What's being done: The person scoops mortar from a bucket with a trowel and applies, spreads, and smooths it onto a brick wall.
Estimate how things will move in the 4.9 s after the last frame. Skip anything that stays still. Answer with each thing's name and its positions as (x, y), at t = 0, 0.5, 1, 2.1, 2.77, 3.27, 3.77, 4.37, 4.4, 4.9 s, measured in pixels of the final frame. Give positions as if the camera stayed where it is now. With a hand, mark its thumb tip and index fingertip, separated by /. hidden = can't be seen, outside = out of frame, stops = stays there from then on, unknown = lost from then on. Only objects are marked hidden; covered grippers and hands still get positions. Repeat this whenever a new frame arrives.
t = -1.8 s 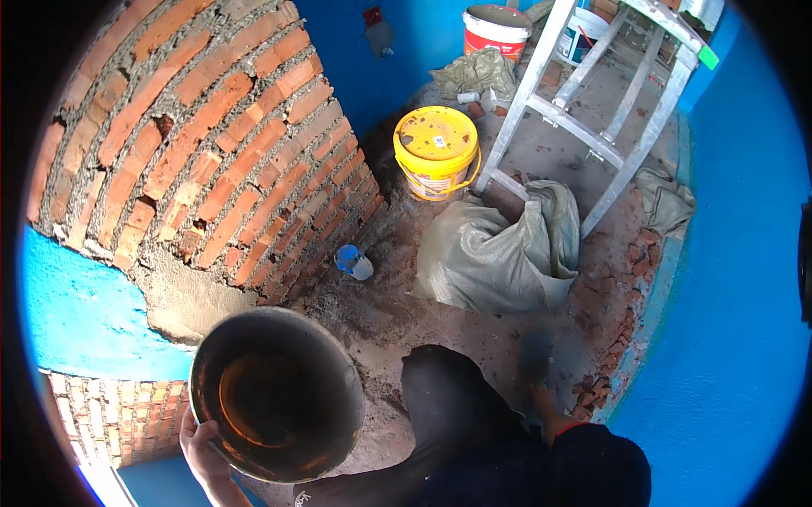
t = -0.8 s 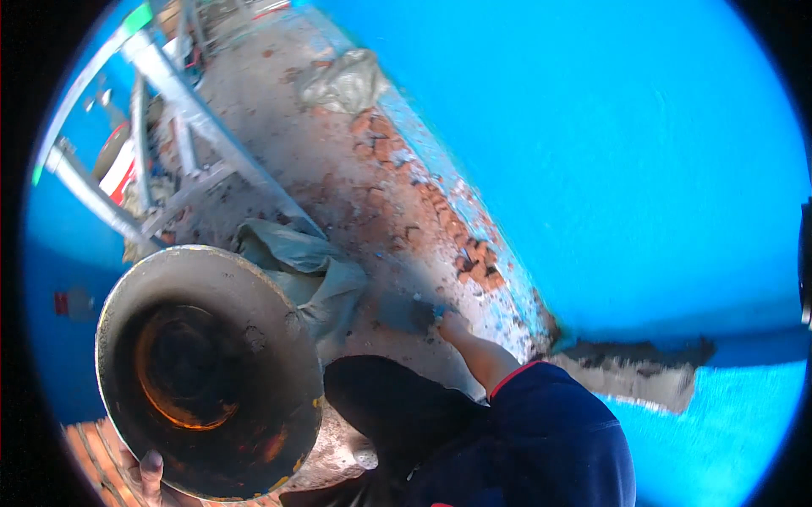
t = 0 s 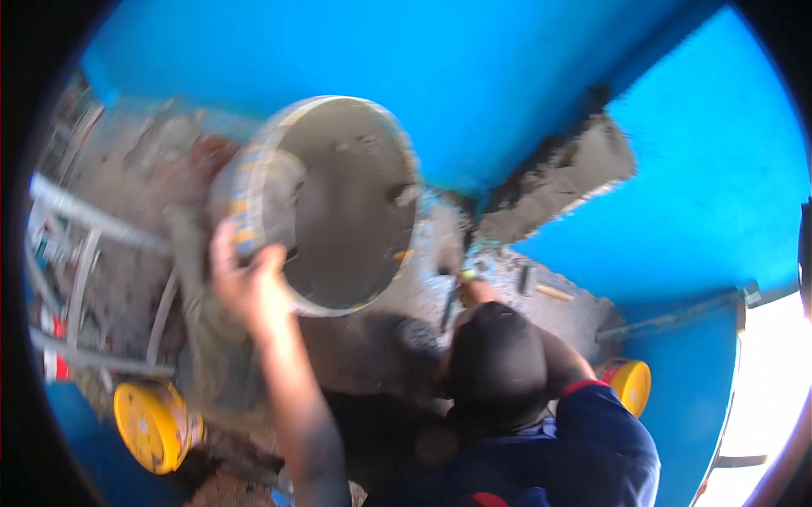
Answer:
yellow mortar bucket: (324, 205) (318, 248) (315, 255) (324, 249) (332, 245) (351, 234) (342, 242) (352, 251) (353, 252) (372, 258)
trowel with green handle: (454, 257) (347, 229) (314, 287) (297, 262) (305, 273) (391, 275) (447, 302) (454, 297) (448, 294) (386, 305)
left hand: (250, 263)/(217, 233) (296, 276)/(275, 241) (287, 296)/(266, 257) (292, 286)/(269, 240) (295, 287)/(276, 239) (333, 238)/(311, 208) (317, 242)/(293, 215) (329, 260)/(307, 227) (334, 263)/(310, 230) (376, 295)/(361, 256)
right hand: (435, 292)/(434, 295) (356, 267)/(363, 266) (337, 317)/(332, 309) (312, 295)/(312, 286) (324, 296)/(320, 300) (406, 308)/(398, 308) (473, 336)/(458, 330) (482, 331)/(469, 330) (472, 327)/(463, 327) (414, 323)/(410, 319)

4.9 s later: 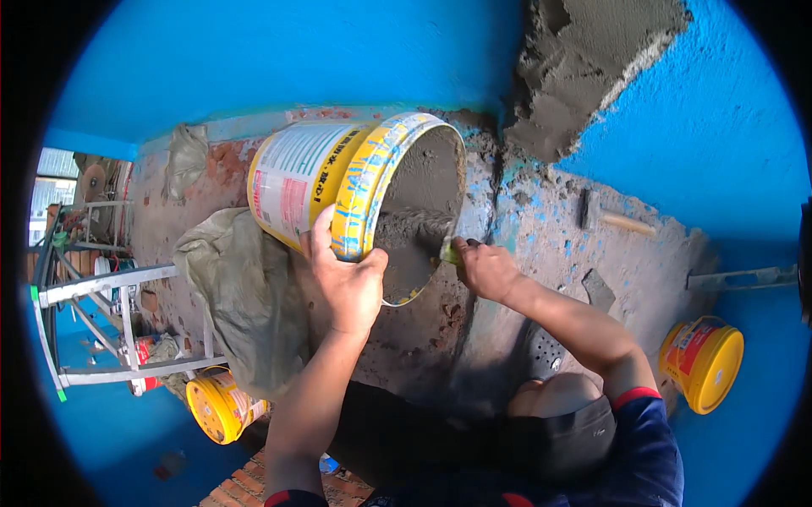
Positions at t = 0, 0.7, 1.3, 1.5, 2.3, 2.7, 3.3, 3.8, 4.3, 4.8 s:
yellow mortar bucket: (358, 203) (366, 209) (357, 194) (364, 193) (363, 195) (355, 199) (350, 198) (332, 201) (329, 205) (319, 205)
trowel with green handle: (434, 241) (439, 220) (483, 196) (527, 127) (648, 111) (646, 151) (631, 72) (693, 80) (666, 65) hidden
left hand: (372, 248)/(338, 205) (356, 286)/(314, 236) (324, 247)/(288, 204) (324, 245)/(289, 200) (331, 248)/(300, 201) (340, 245)/(307, 199) (333, 243)/(300, 197) (343, 235)/(305, 192) (346, 228)/(306, 188) (347, 217)/(309, 183)
right hand: (469, 264)/(469, 257) (491, 233)/(489, 221) (510, 226)/(515, 206) (522, 177)/(528, 166) (610, 177)/(618, 180) (613, 193)/(622, 189) (605, 142)/(610, 141) (670, 170)/(680, 175) (675, 147)/(688, 149) (774, 137)/(769, 135)

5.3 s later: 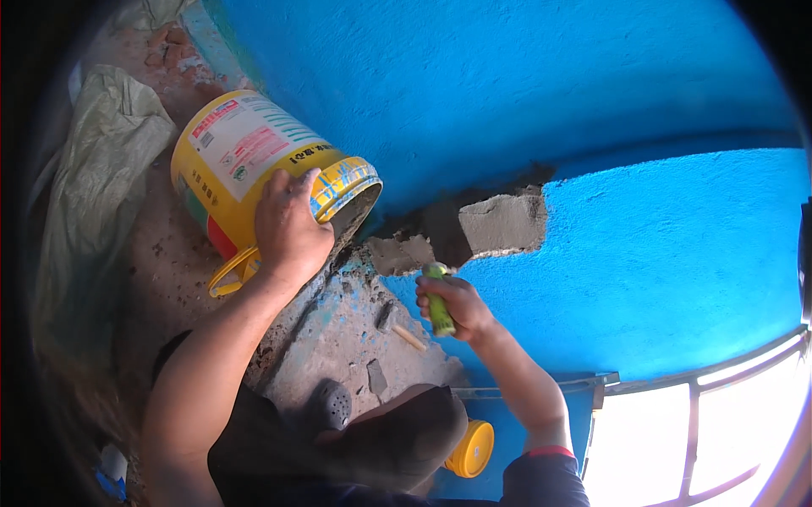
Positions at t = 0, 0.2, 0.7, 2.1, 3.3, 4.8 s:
yellow mortar bucket: (270, 184) (265, 181) (261, 186) (320, 222) (284, 169) (264, 159)
trowel with green handle: (443, 243) (458, 234) (528, 207) (251, 265) (430, 221) (491, 198)
left hand: (314, 218)/(312, 172) (315, 219)/(313, 172) (316, 221)/(313, 172) (297, 252)/(312, 195) (262, 158)/(265, 112) (262, 152)/(258, 105)
right hand: (424, 280)/(420, 286) (433, 253)/(429, 257) (519, 211)/(513, 212) (272, 283)/(275, 265) (375, 260)/(377, 267) (471, 199)/(468, 201)

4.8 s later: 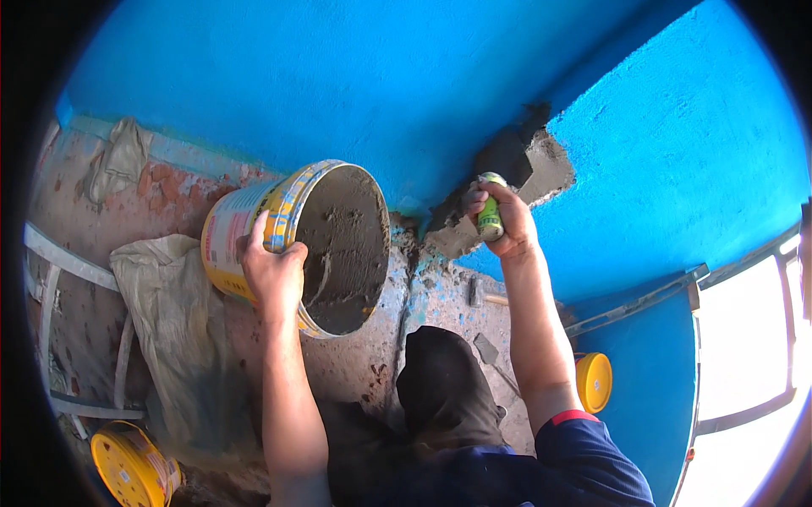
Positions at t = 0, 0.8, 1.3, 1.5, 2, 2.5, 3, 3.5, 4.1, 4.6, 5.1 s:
yellow mortar bucket: (298, 247) (287, 262) (303, 245) (306, 243) (306, 245) (323, 259) (321, 273) (327, 265) (336, 261) (343, 260) (343, 260)
trowel with green handle: (502, 171) (533, 146) (462, 200) (467, 197) (510, 166) (346, 257) (273, 310) (283, 288) (283, 251) (266, 278) (304, 267)
left hand: (293, 245)/(267, 212) (302, 239)/(273, 208) (296, 246)/(272, 212) (291, 246)/(270, 210) (290, 244)/(270, 211) (286, 268)/(269, 222) (272, 310)/(246, 257) (277, 295)/(251, 245) (295, 282)/(271, 235) (302, 273)/(280, 223) (305, 268)/(285, 220)
right hand: (484, 181)/(483, 184) (531, 154)/(519, 152) (420, 213)/(421, 218) (426, 200)/(425, 204) (461, 182)/(456, 185) (364, 288)/(363, 289) (281, 303)/(282, 319) (308, 319)/(303, 314) (310, 278)/(303, 267) (302, 297)/(295, 280) (333, 288)/(325, 278)

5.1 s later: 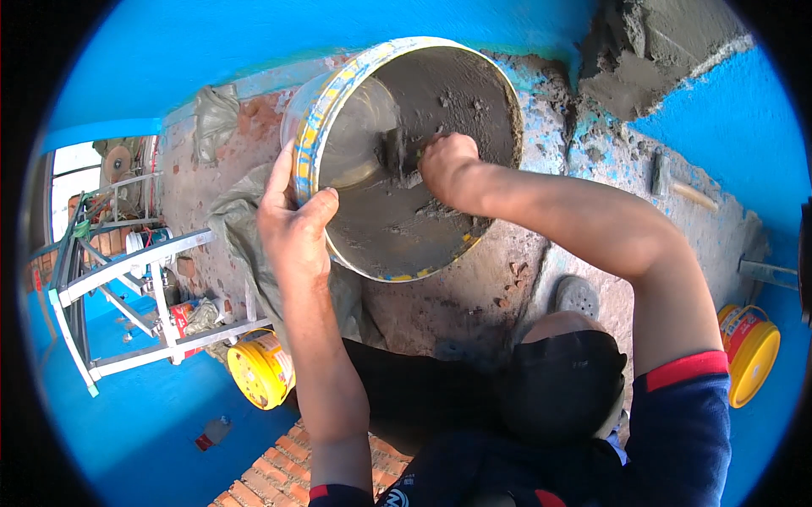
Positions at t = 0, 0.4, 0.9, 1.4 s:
trowel with green handle: (403, 155) (413, 129) (375, 104) (421, 157)
left hand: (330, 193)/(300, 138) (350, 189)/(319, 131) (336, 178)/(305, 124) (357, 185)/(319, 133)
right hand: (445, 174)/(436, 160) (418, 174)/(421, 152) (412, 134)/(391, 111) (448, 189)/(446, 173)

